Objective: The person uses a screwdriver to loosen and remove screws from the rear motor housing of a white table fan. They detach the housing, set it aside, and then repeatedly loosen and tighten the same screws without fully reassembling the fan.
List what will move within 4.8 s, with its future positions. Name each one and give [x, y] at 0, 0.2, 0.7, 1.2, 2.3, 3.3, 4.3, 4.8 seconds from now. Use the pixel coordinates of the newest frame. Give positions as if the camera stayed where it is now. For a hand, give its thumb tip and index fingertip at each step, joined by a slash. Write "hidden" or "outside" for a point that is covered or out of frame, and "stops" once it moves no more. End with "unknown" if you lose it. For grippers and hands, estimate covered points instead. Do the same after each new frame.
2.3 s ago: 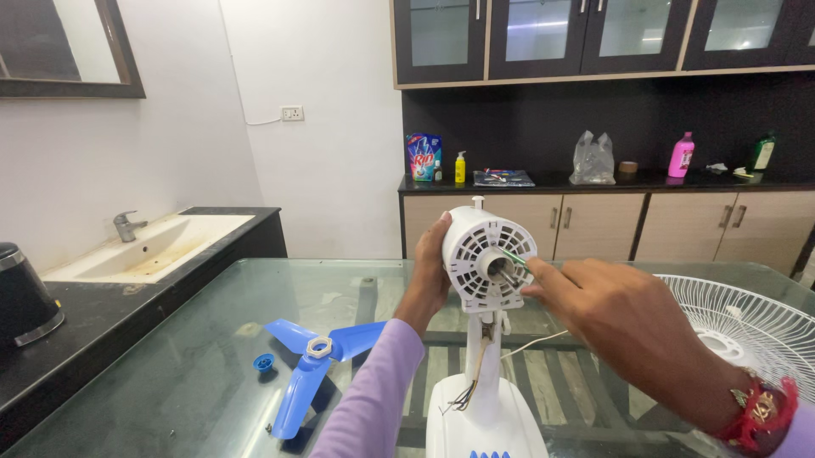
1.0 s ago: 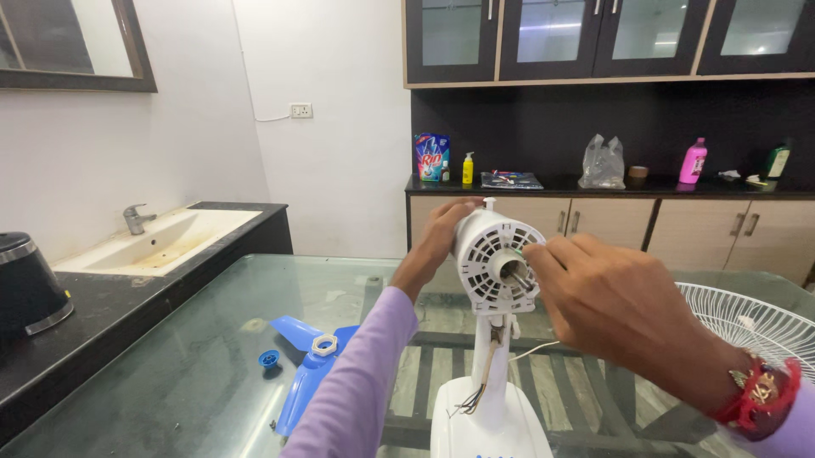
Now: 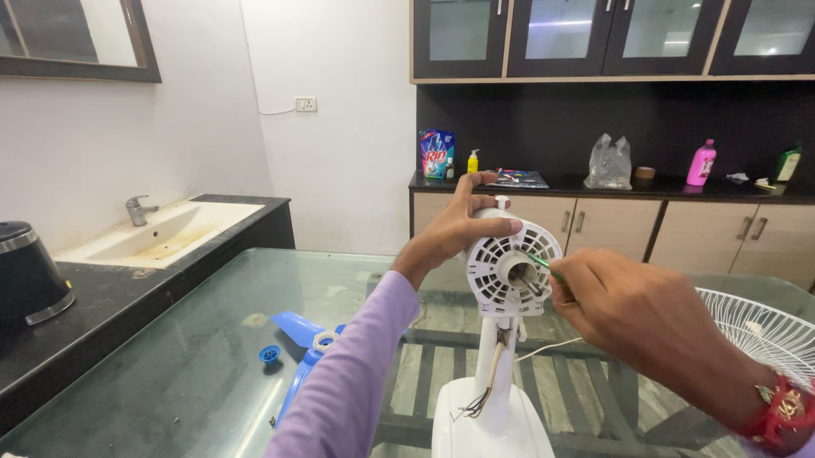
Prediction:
green screwdriver: [548, 266] [553, 267] [550, 267] [553, 267] [544, 259] [552, 248] [565, 254] [553, 253]
left hand: [512, 226]/[489, 176] [514, 226]/[488, 180] [514, 227]/[488, 184] [516, 224]/[488, 185] [516, 225]/[489, 191] stops
right hand: [552, 297]/[566, 277] [560, 296]/[567, 272] [563, 306]/[565, 275] [556, 305]/[581, 287] [566, 291]/[572, 271] [566, 285]/[556, 251] [558, 265]/[571, 246] [566, 285]/[560, 257]

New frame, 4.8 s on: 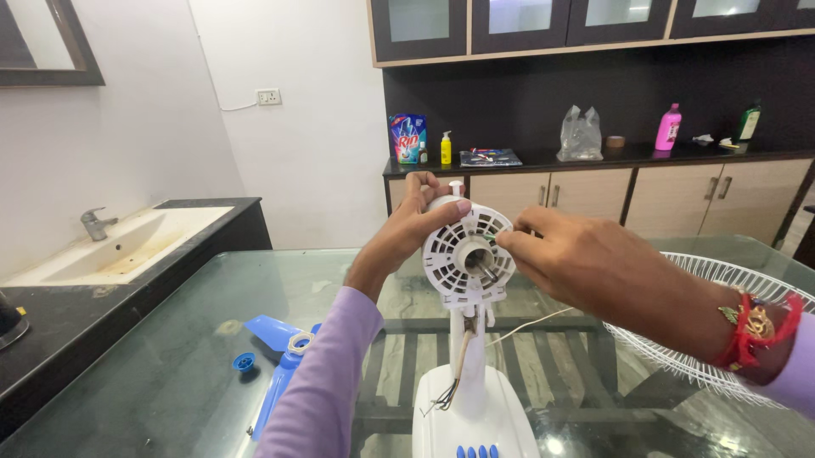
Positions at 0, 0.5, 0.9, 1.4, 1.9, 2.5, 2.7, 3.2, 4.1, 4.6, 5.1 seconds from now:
green screwdriver: [502, 238] [493, 238] [500, 239] [500, 237] [505, 241] [530, 236] [526, 240] [508, 245] [508, 241] [519, 245] [505, 240]
right hand: [516, 270]/[508, 242] [524, 263]/[499, 239] [519, 273]/[508, 243] [527, 266]/[499, 242] [494, 252]/[519, 253] [509, 258]/[508, 234] [519, 269]/[511, 229] [512, 273]/[504, 244] [503, 230]/[509, 262] [513, 267]/[514, 238] [508, 267]/[508, 235]

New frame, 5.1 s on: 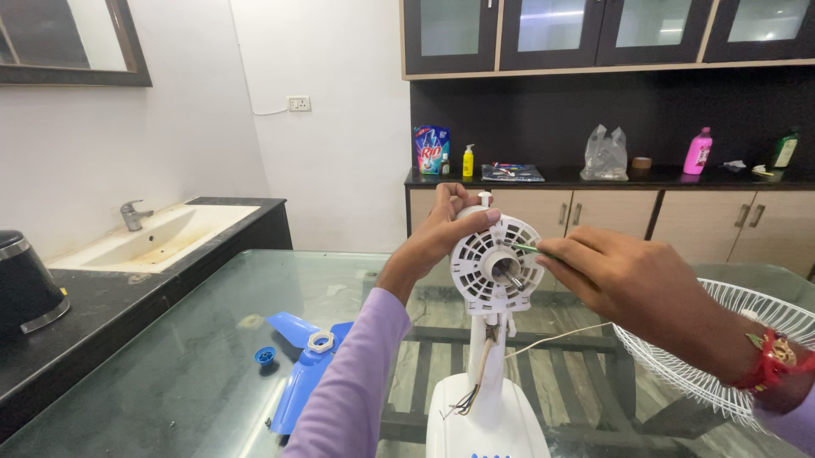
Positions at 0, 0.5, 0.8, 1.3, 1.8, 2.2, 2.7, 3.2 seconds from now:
right hand: [543, 278]/[544, 247] [524, 278]/[539, 263] [529, 245]/[553, 271] [553, 272]/[556, 245] [553, 279]/[542, 249] [553, 285]/[535, 259] [530, 243]/[549, 263] [546, 276]/[549, 247]

